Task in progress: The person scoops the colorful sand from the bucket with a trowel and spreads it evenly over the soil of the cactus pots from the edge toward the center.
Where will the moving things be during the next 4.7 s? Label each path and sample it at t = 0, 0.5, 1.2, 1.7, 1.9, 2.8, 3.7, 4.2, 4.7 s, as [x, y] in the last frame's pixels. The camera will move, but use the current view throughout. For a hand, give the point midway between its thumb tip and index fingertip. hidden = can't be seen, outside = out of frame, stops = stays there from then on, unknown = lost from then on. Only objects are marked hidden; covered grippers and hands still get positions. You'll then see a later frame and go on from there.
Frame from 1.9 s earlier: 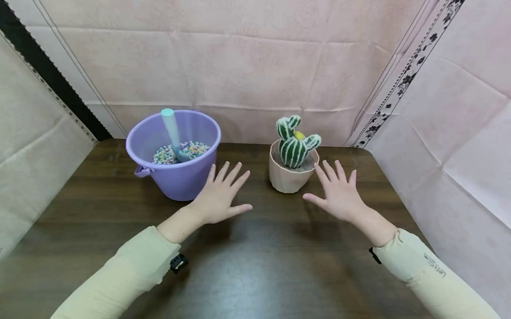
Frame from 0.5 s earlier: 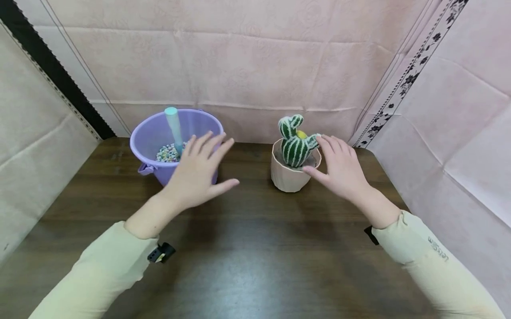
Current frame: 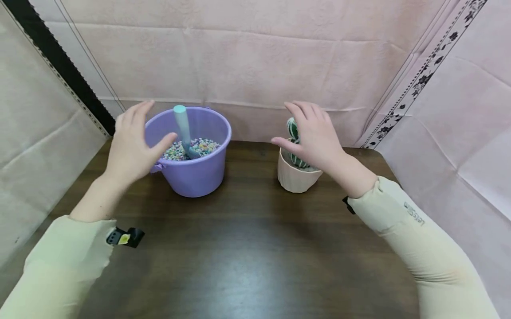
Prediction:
light blue trowel: [186, 138] [186, 138] [186, 137] [193, 133] [195, 134] [208, 134] [192, 134] [195, 139] [190, 137]
left hand: [164, 117] [141, 118] [145, 133] stops
right hand: [277, 123] [234, 109] [179, 117] [192, 113] [195, 113] [208, 120] [196, 118] [198, 122] [201, 120]

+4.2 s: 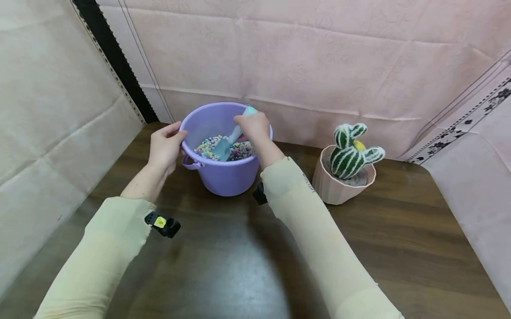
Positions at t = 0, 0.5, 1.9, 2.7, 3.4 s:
light blue trowel: [233, 137] [228, 135] [243, 122] [267, 115] [308, 92]
right hand: [237, 120] [240, 118] [262, 107] [289, 103] [334, 83]

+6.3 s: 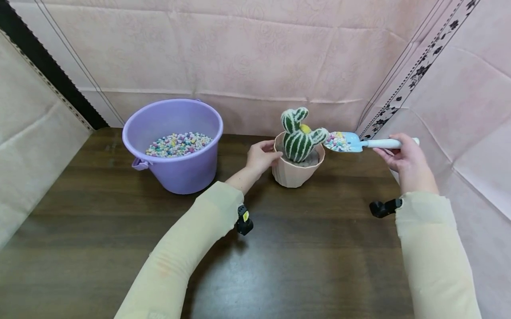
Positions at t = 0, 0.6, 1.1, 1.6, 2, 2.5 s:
light blue trowel: [370, 144] [360, 141] [356, 136] [355, 128] [356, 128] [381, 111]
left hand: [277, 147] [277, 147] [277, 146] [277, 146] [277, 146] [273, 120]
right hand: [386, 134] [378, 127] [376, 121] [375, 110] [377, 109] [407, 96]

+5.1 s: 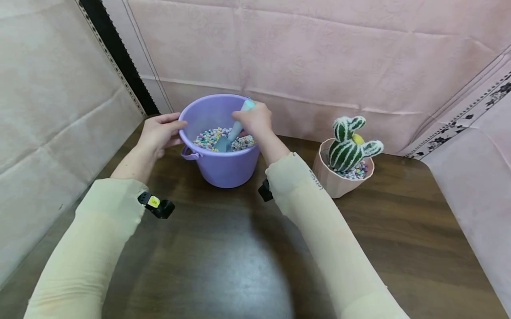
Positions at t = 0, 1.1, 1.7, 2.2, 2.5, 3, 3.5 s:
light blue trowel: [232, 135] [227, 123] [233, 118] [245, 114] [251, 111] [268, 101] [302, 89]
left hand: [183, 117] [182, 117] [182, 118] [182, 117] [182, 117] [181, 117] [186, 97]
right hand: [238, 113] [243, 105] [252, 102] [266, 101] [274, 98] [291, 89] [329, 79]

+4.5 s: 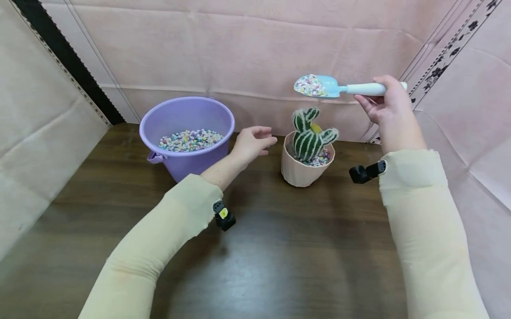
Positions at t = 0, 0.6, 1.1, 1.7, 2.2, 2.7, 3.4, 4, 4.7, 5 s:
light blue trowel: [349, 89] [379, 104] [392, 114] [385, 129] [373, 137] [362, 138] [356, 134] [352, 127] [360, 119] [367, 115]
left hand: [272, 133] [283, 148] [287, 151] [282, 148] [279, 145] [278, 144] [278, 143] [278, 143] [277, 141] [277, 128]
right hand: [375, 80] [405, 97] [417, 108] [406, 123] [391, 129] [381, 127] [373, 120] [369, 110] [380, 102] [388, 98]

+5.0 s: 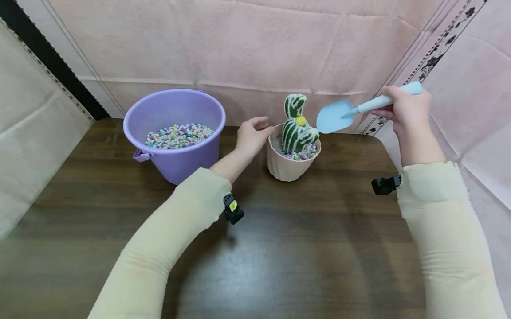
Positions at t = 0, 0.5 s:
light blue trowel: [363, 107] [355, 77]
left hand: [270, 122] [225, 79]
right hand: [384, 89] [387, 61]

